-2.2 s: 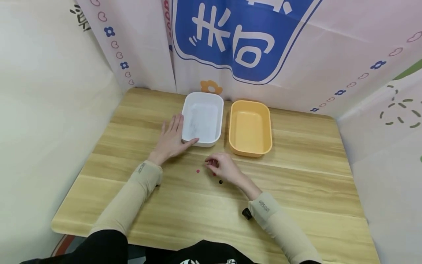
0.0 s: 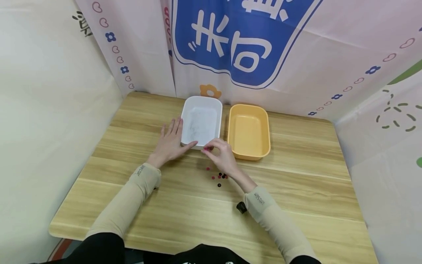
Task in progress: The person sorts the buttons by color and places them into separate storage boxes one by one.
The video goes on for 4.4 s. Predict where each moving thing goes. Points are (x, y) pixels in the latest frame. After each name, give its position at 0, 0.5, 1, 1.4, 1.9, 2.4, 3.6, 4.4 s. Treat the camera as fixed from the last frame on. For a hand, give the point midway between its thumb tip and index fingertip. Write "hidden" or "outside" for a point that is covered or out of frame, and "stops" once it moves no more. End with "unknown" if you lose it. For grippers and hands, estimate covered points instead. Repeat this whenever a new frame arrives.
small pink button: (204, 150) (207, 138) (202, 132) stops
right hand: (197, 151) (199, 139) (200, 139) (201, 152) (201, 165) (202, 167) (199, 170) (195, 167)

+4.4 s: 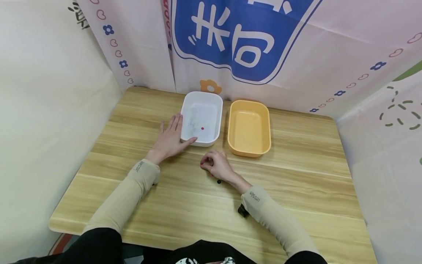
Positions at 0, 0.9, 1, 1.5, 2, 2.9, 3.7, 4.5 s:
small pink button: (202, 166) (203, 164) (203, 164) (208, 152) (209, 133) (199, 132) stops
right hand: (195, 164) (196, 164) (196, 165) (200, 153) (201, 134) (203, 139) (202, 164) (205, 174)

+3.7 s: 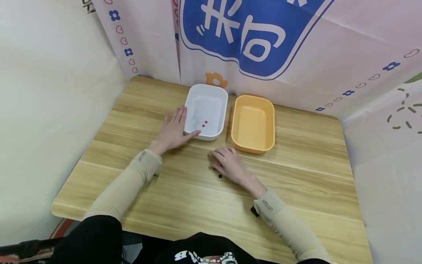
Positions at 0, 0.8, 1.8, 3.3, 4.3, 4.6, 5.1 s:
small pink button: hidden hidden (211, 168) (221, 126) (209, 115) stops
right hand: (205, 159) (208, 168) (206, 168) (214, 126) (207, 121) (208, 130) (210, 151)

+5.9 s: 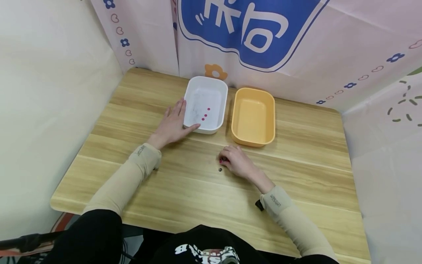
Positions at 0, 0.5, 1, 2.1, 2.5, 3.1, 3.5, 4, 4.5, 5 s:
small pink button: (220, 160) (220, 158) (219, 158) (219, 126) (215, 118) (204, 114) stops
right hand: (214, 162) (213, 160) (212, 160) (211, 126) (207, 118) (206, 117) (213, 135) (220, 156) (222, 161) (219, 163)

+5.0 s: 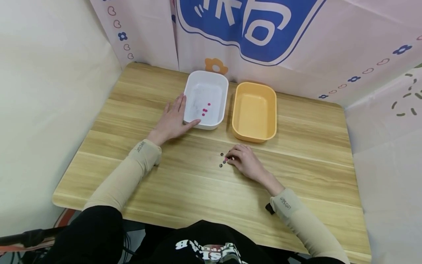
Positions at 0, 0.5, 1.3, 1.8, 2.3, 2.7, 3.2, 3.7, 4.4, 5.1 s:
small pink button: (227, 158) (226, 160) (228, 152) (224, 146) (221, 126) (217, 113) (212, 119) (207, 124) stops
right hand: (220, 159) (220, 162) (221, 153) (217, 147) (213, 126) (209, 113) (206, 109) (214, 119) (220, 144) (224, 158)

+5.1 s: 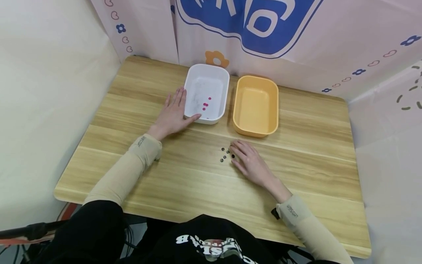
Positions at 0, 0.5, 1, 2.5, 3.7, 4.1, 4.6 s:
small pink button: hidden (234, 157) (234, 157) (233, 155) (227, 123) (217, 120) (204, 117)
right hand: (225, 154) (228, 161) (227, 162) (226, 156) (219, 124) (209, 105) (212, 111)

